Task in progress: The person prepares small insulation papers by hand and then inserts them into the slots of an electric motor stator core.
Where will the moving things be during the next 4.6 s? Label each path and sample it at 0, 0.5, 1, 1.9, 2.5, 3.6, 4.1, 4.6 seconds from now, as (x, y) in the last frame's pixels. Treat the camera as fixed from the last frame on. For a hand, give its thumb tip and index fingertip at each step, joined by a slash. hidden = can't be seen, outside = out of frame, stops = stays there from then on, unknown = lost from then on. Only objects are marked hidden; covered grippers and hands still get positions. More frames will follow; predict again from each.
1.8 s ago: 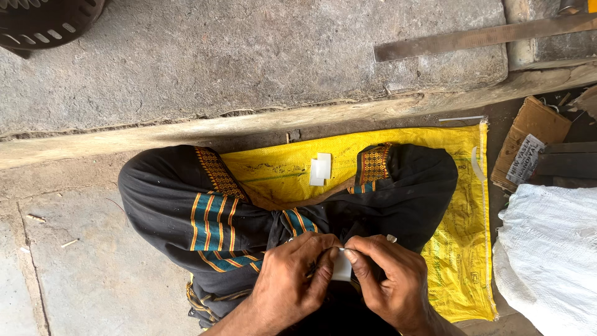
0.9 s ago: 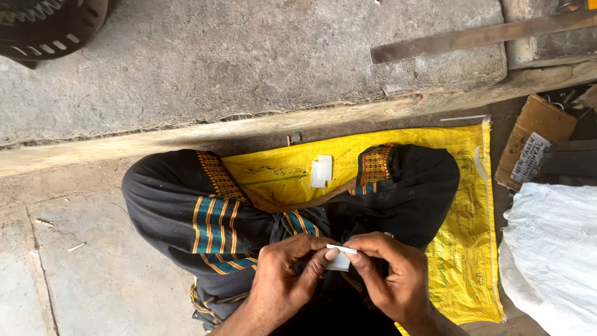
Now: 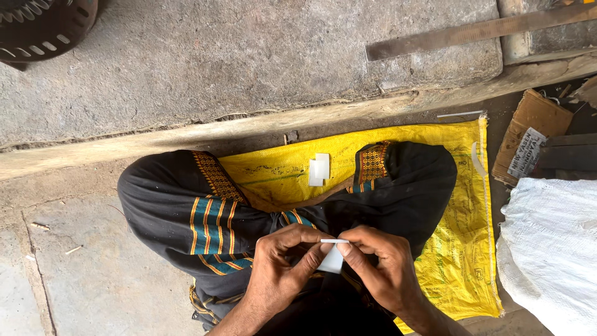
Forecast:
small white insulation paper: (332, 257) (339, 253) (341, 256) (332, 256) (330, 271) (335, 255) (333, 261) (339, 258)
left hand: (327, 249)/(330, 239) (328, 250)/(333, 239) (333, 256)/(337, 242) (326, 249)/(324, 240) (324, 248)/(328, 255) (329, 252)/(331, 238) (323, 250)/(327, 240) (328, 254)/(332, 242)
right hand: (342, 247)/(339, 242) (351, 241)/(349, 242) (348, 242)/(356, 252) (342, 246)/(343, 238) (344, 246)/(338, 248) (345, 245)/(345, 243) (344, 251)/(346, 229) (346, 246)/(346, 243)

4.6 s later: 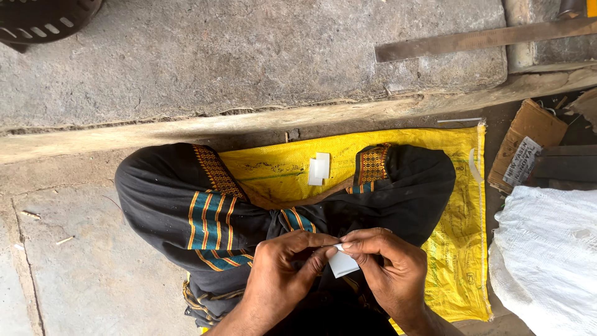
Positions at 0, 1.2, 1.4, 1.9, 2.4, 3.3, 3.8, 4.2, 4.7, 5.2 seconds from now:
small white insulation paper: (342, 261) (337, 254) (334, 258) (320, 247) (316, 243) (312, 53) (302, 54) (299, 54) (302, 56) (305, 58)
long steel ruler: (505, 36) (505, 36) (505, 36) (505, 36) (505, 36) (519, 34) (492, 28) (486, 27) stops
left hand: (331, 256)/(336, 244) (327, 258)/(329, 239) (322, 260)/(325, 239) (308, 251)/(311, 232) (312, 238)/(306, 228) (308, 34)/(318, 20) (326, 109)/(314, 59) (326, 106)/(318, 61) (326, 108)/(319, 65) (327, 108)/(322, 65)
right hand: (349, 249)/(349, 246) (343, 251)/(342, 240) (341, 251)/(343, 242) (329, 242)/(331, 232) (327, 233)/(332, 224) (370, 64)/(371, 51) (328, 53)/(329, 40) (325, 55)/(326, 41) (330, 49)/(325, 41) (328, 38)/(324, 26)

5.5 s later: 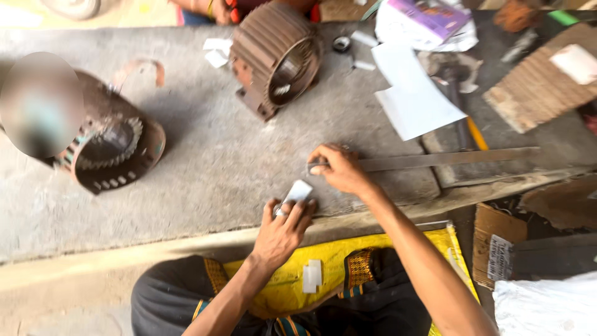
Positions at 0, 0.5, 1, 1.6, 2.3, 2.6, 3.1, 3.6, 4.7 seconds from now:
small white insulation paper: (298, 193) (306, 220) (305, 195) (302, 187) (299, 182) stops
long steel ruler: (424, 161) (449, 173) (439, 173) (407, 162) (388, 157) (399, 164) (424, 178) (417, 173) (367, 143)
left hand: (303, 223)/(312, 199) (294, 232)/(312, 216) (303, 196)/(301, 188) (299, 176)/(293, 171) (300, 172)/(292, 167) (298, 174)/(293, 169) (297, 177)/(295, 172) (314, 212)/(304, 186) (318, 214)/(309, 186)
right hand: (312, 172)/(312, 163) (311, 176)/(312, 169) (312, 177)/(312, 171) (310, 182)/(310, 175) (310, 182)/(309, 179) (313, 177)/(313, 174) (320, 172)/(318, 167) (315, 174)/(315, 170) (310, 169)/(309, 161)

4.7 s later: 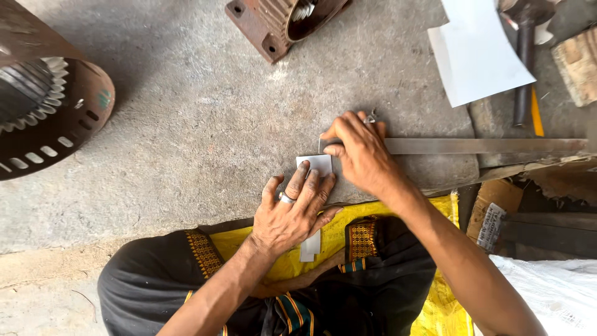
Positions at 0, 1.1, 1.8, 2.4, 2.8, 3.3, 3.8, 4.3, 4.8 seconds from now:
small white insulation paper: (314, 165) (316, 172) (316, 170) (319, 176) (322, 197) (319, 230) (320, 193) (339, 170) (332, 173)
long steel ruler: (453, 147) (455, 143) (458, 137) (468, 149) (477, 139) (452, 113) (461, 116) (479, 132) (468, 133)
left hand: (339, 211)/(331, 175) (340, 205)/(333, 172) (341, 203)/(333, 170) (338, 204)/(334, 178) (322, 217)/(329, 204) (324, 223)/(325, 208) (324, 212)/(324, 193) (351, 201)/(347, 173) (354, 220)/(351, 178)
right hand: (329, 147)/(328, 138) (341, 160)/(343, 150) (339, 162)/(339, 153) (339, 154)/(342, 145) (349, 142)/(348, 133) (362, 147)/(356, 142) (368, 143)/(366, 136) (357, 170)/(354, 161) (355, 163)/(353, 154)

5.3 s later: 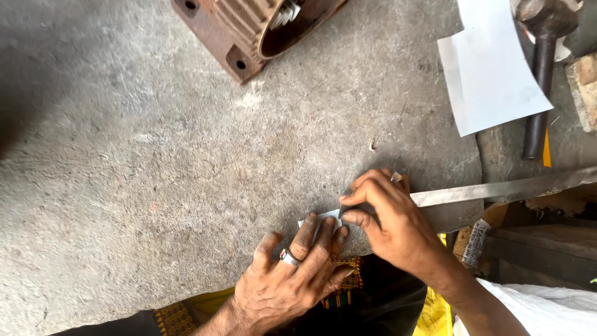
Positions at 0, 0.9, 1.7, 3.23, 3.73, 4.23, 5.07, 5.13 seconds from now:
small white insulation paper: (320, 221) (331, 231) (332, 229) hidden hidden hidden (317, 203) (315, 198)
long steel ruler: (483, 191) (515, 241) (514, 224) (460, 224) (460, 224) (460, 224) (553, 196) (552, 195)
left hand: (347, 277)/(340, 228) (338, 272)/(336, 236) (335, 265)/(329, 232) outside (340, 331)/(329, 317) (324, 280)/(328, 264) (335, 245)/(323, 206) (341, 246)/(330, 206)
right hand: (347, 217)/(349, 204) (344, 216)/(349, 201) (347, 225)/(348, 219) (354, 272)/(353, 258) unknown

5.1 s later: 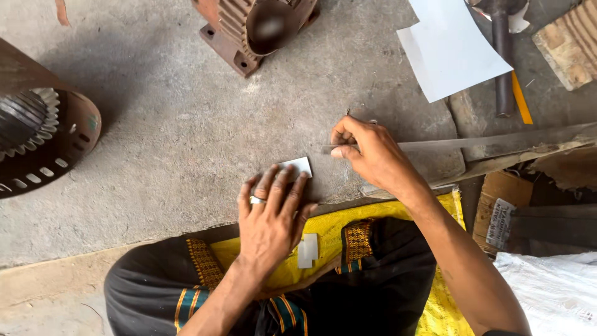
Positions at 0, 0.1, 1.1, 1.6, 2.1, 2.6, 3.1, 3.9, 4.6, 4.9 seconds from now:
small white insulation paper: (296, 169) (295, 166) (299, 163) (300, 159) (300, 163) (304, 165) (314, 177) (318, 161) (300, 263) (302, 279)
long steel ruler: (465, 143) (460, 141) (431, 137) (411, 124) (421, 128) (427, 133) (457, 159) (448, 143) (471, 158) (477, 166)
left hand: (313, 202)/(300, 170) (319, 204)/(305, 171) (326, 202)/(316, 170) (327, 200)/(315, 166) (328, 202)/(316, 169) (329, 203)/(318, 170) (312, 198)/(308, 171) (315, 200)/(311, 157) (299, 259)/(302, 260) (298, 288)/(304, 279)
right hand: (332, 154)/(334, 140) (331, 153)/(332, 141) (320, 165)/(322, 153) (320, 153)/(319, 146) (315, 148)/(317, 138) (320, 144)/(324, 139) (321, 162)/(326, 153) (332, 169)/(330, 163) (328, 150)/(330, 146) (333, 151)/(334, 146)

